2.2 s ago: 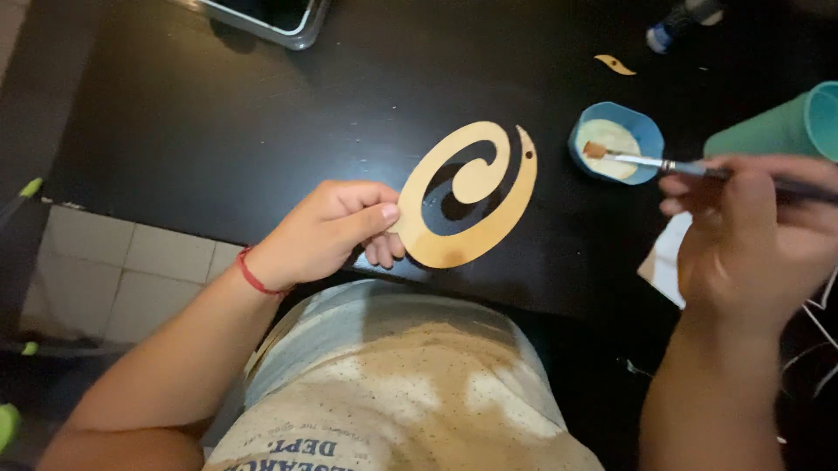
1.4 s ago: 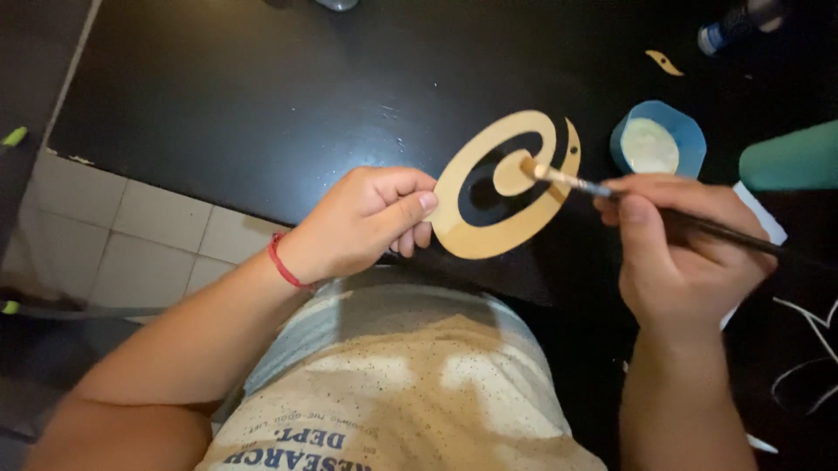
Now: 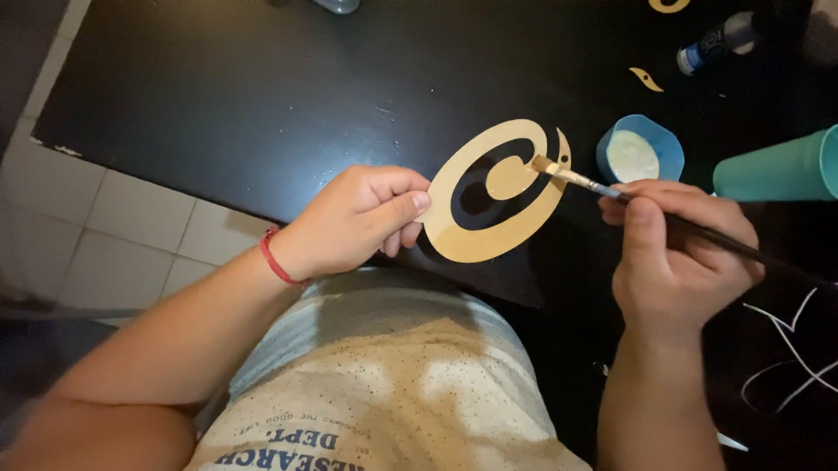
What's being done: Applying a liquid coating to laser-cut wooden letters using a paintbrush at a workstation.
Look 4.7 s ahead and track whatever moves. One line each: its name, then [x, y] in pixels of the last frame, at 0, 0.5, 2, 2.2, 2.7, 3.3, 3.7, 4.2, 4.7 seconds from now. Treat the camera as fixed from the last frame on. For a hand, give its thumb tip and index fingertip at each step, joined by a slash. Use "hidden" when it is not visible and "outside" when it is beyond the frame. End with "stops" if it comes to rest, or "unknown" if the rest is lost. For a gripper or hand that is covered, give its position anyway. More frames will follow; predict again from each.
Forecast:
black-handled paintbrush: [670, 218] [687, 223] [661, 270] [689, 224] [709, 183] [759, 176] [766, 184] [735, 181] [679, 200]
oval spiral wooden letter: [498, 188] [495, 195] [491, 197] [496, 198] [496, 204] [508, 188] [536, 150] [504, 144] [476, 166]
left hand: [425, 199]/[431, 221] [425, 201]/[430, 226] [419, 201]/[426, 225] [421, 203]/[428, 226] [423, 205]/[429, 230] [436, 162]/[445, 172] [463, 113]/[469, 99] [511, 40]/[485, 83] [507, 75]/[482, 97]
right hand: [632, 194]/[636, 195] [649, 184]/[640, 192] [597, 241]/[600, 234] [660, 198]/[651, 211] [689, 161]/[686, 174] [733, 164]/[741, 166] [806, 175]/[784, 187] [734, 167]/[733, 171] [699, 202]/[703, 192]

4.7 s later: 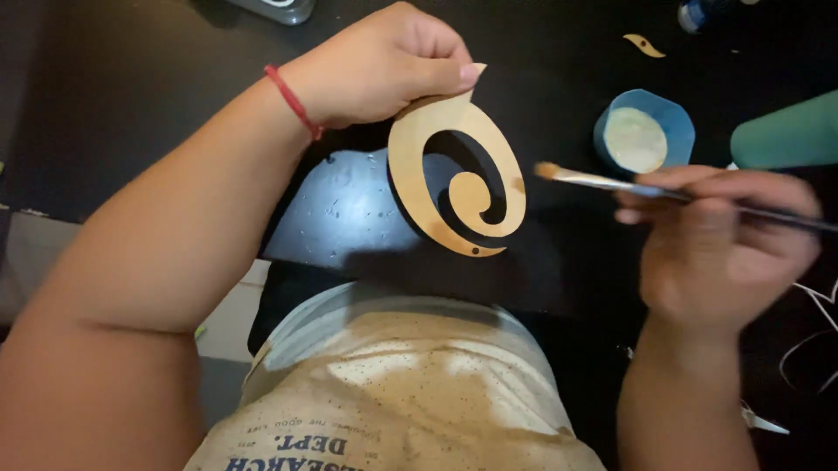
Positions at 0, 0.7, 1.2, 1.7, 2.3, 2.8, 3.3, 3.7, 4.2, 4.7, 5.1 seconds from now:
black-handled paintbrush: [687, 198] [657, 224] [630, 222] [632, 267] [607, 296] [632, 275] [674, 235] [631, 214] [666, 206] [641, 192] [617, 208]
oval spiral wooden letter: [458, 175] [449, 186] [447, 182] [447, 173] [448, 179] [446, 181] [445, 189] [433, 206] [430, 214] [446, 204] [449, 197]
left hand: [481, 73]/[456, 100] [481, 74]/[450, 103] [480, 68]/[460, 96] [473, 66]/[453, 83] [475, 66]/[453, 94] [475, 65]/[455, 99] [478, 71]/[450, 101] [485, 99]/[444, 130] [487, 128]/[438, 144] [497, 112]/[464, 128] [438, 144]/[448, 117]
right hand: [710, 201]/[715, 184] [654, 202]/[658, 218] [615, 206]/[617, 209] [605, 249]/[612, 249] [566, 275]/[570, 271] [606, 255]/[609, 253] [654, 230]/[673, 232] [601, 204]/[607, 207] [689, 209]/[702, 193] [639, 190]/[657, 185] [590, 205]/[593, 200]

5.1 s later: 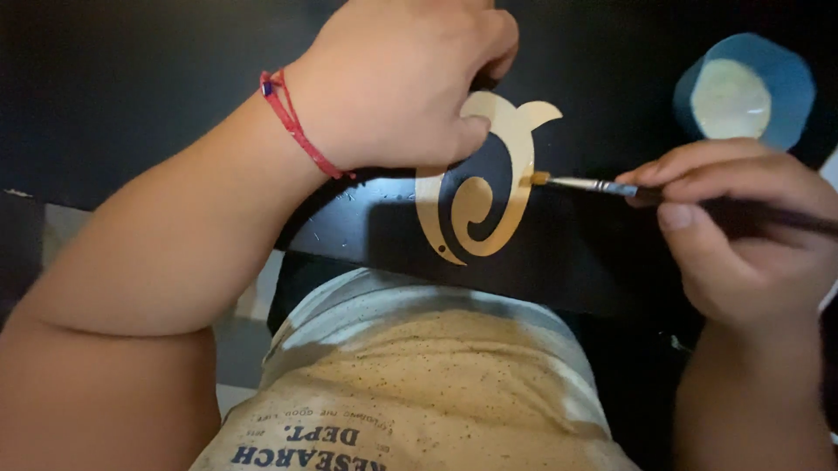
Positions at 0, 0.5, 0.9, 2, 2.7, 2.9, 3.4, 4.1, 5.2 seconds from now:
black-handled paintbrush: [700, 203] [641, 224] [652, 207] [656, 236] [671, 191] [686, 173] [661, 234] [659, 177] [669, 87]
left hand: [464, 113]/[477, 78] [473, 123]/[507, 75] [471, 125]/[514, 74] [474, 116]/[509, 70] [470, 127]/[509, 77] stops
right hand: [661, 198]/[666, 191] [580, 201]/[581, 210] [597, 183]/[592, 189] [615, 214]/[611, 222] [614, 172]/[614, 178] [622, 139]/[622, 144] [590, 225]/[581, 227] [606, 165]/[596, 175] [609, 68]/[622, 90]

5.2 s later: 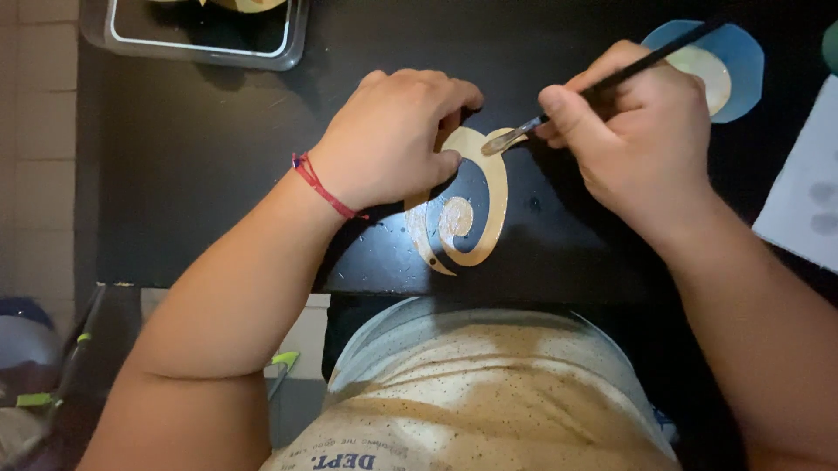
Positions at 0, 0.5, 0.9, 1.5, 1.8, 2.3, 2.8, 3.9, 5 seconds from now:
black-handled paintbrush: [602, 85] [621, 96] [666, 148] [708, 179] [651, 224] [639, 234] [677, 172] [638, 267] [660, 191]
left hand: [444, 155]/[473, 114] [445, 155]/[469, 117] [456, 163]/[474, 134] [450, 153]/[477, 130] [450, 154]/[476, 129] [451, 149]/[475, 127] [457, 158]/[484, 132] [456, 157]/[481, 134] [457, 159]/[548, 77]
right hand: [548, 83]/[564, 97] [571, 84]/[581, 101] [589, 123]/[593, 143] [653, 132]/[654, 153] [611, 170]/[598, 188] [582, 192]/[576, 203] [591, 142]/[597, 150] [569, 232]/[568, 233] [569, 175]/[580, 168]

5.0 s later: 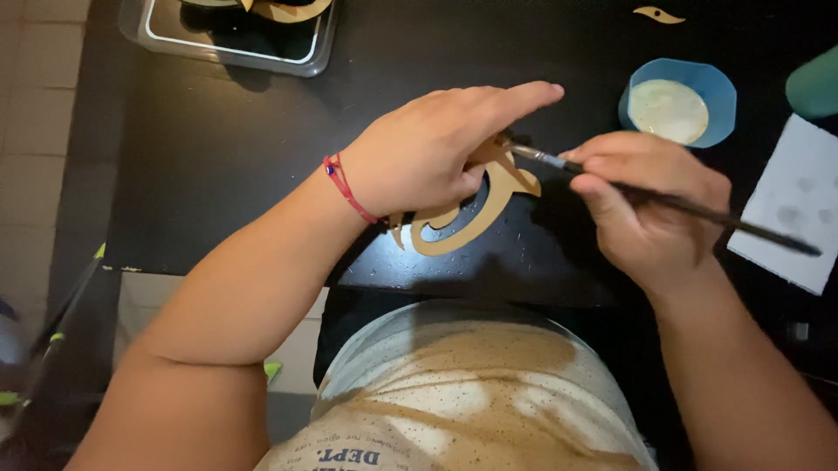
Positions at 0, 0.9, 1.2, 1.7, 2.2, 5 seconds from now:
black-handled paintbrush: [648, 195] [614, 247] [647, 207] [623, 243] [666, 165] [570, 338]
left hand: [466, 164]/[552, 94] [466, 170]/[562, 106] [465, 187]/[565, 100] [464, 184]/[560, 96] [468, 185]/[563, 108] unknown
right hand: [569, 179]/[578, 173] [552, 216]/[557, 222] [573, 189]/[568, 198] [569, 227]/[571, 235] [593, 150]/[595, 166] [676, 315]/[675, 324]

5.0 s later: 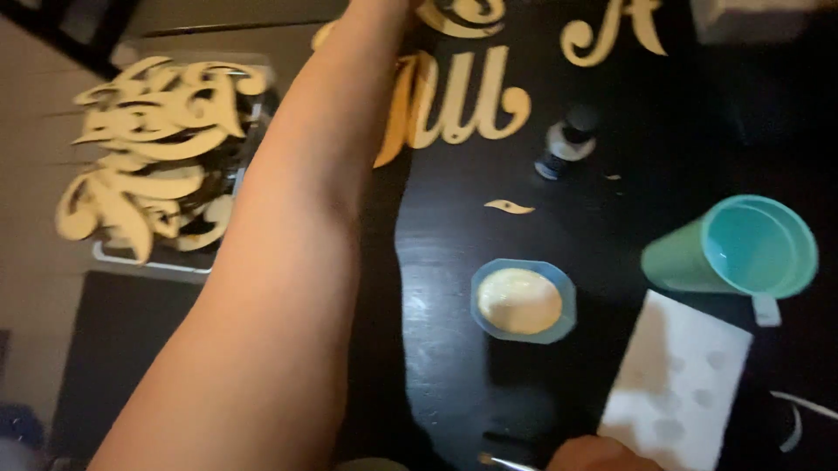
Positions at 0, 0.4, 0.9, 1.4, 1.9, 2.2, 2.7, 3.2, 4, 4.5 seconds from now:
black-handled paintbrush: [543, 468] [580, 403] [601, 408] [615, 380] [383, 288] [425, 282] [415, 295] [477, 341] [469, 274] [365, 368]
wooden script letter B: [183, 107] [183, 107] [187, 113] [83, 36] [302, 166] [380, 200] [349, 195] [353, 184] [359, 196] [270, 2]
right hand: [653, 443]/[653, 453] [639, 335]/[636, 341] [591, 397]/[585, 406] [595, 399]/[584, 383] [355, 271]/[385, 270] [370, 244]/[409, 268] [381, 276]/[391, 276] [437, 299]/[445, 298] [431, 242]/[453, 264] [316, 345]/[340, 380]

